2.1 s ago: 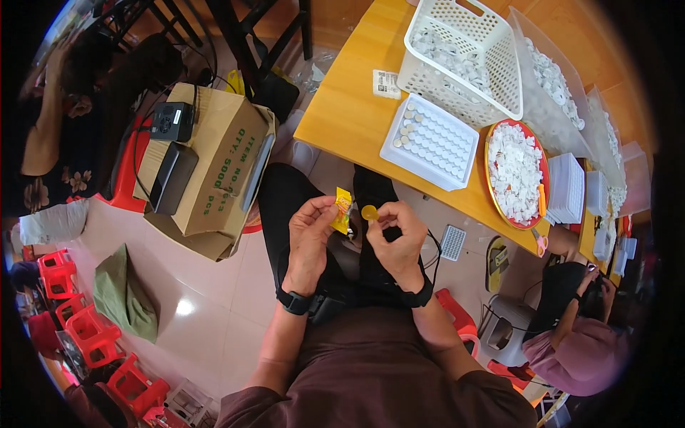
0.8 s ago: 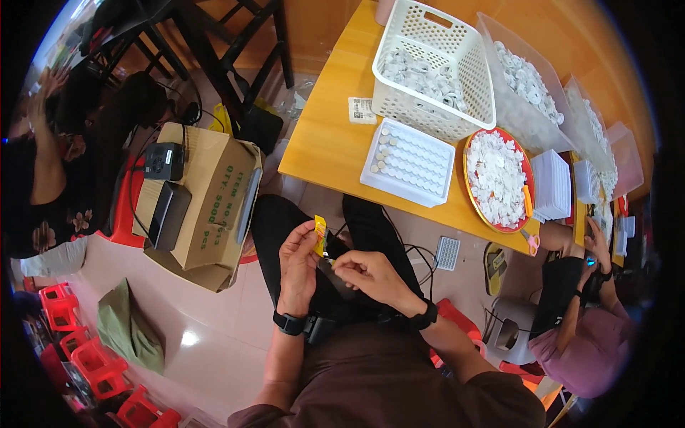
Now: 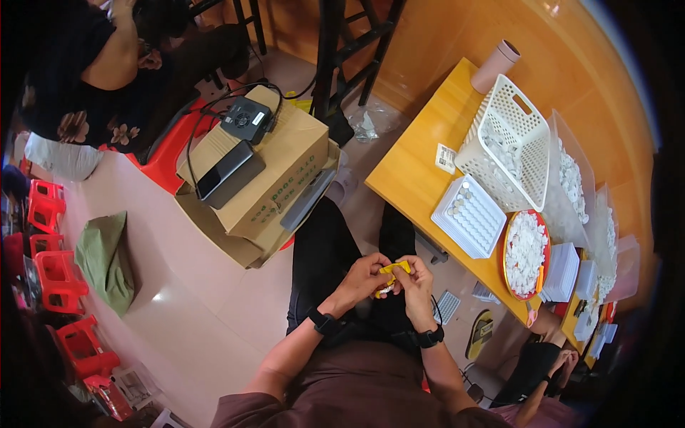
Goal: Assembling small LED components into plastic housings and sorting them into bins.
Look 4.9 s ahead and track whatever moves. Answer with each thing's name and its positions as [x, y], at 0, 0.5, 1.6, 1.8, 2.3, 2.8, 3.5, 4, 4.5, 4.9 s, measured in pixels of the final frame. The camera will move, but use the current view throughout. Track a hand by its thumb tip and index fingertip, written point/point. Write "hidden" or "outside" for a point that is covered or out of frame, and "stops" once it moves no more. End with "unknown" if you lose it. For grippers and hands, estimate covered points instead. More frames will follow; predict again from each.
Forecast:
yellow candy wrapper: [392, 273] [381, 272] [375, 270] [373, 268] [356, 233] hidden hidden hidden hidden hidden
left hand: [391, 276]/[390, 269] [377, 263]/[380, 257] [375, 265]/[374, 262] [371, 262]/[371, 260] [354, 235]/[355, 228] [360, 170]/[363, 169] [367, 147]/[365, 147] [356, 201]/[357, 190] [325, 239]/[323, 211] [335, 241]/[334, 212]
right hand: [396, 268]/[396, 262] [381, 272]/[378, 263] [382, 267]/[383, 263] [380, 263]/[381, 261] [396, 257]/[399, 247] [377, 278]/[388, 252] [394, 283]/[379, 273] [374, 274]/[380, 243] [380, 272]/[394, 239] [422, 272]/[437, 255]

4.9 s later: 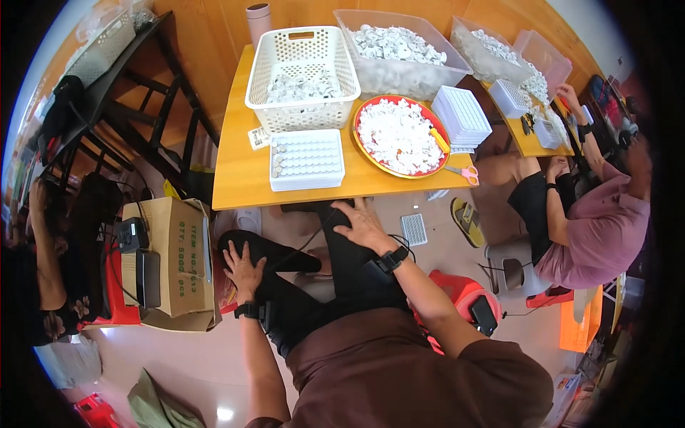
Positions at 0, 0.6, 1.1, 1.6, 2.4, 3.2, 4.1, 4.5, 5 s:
right hand: [338, 228]/[336, 206] [368, 307]/[374, 297] [392, 236]/[398, 218] [379, 246]/[388, 206] [410, 218]/[421, 195] [424, 209]/[440, 203] [426, 206]/[431, 201] [425, 208]/[428, 203] [419, 213]/[427, 203]

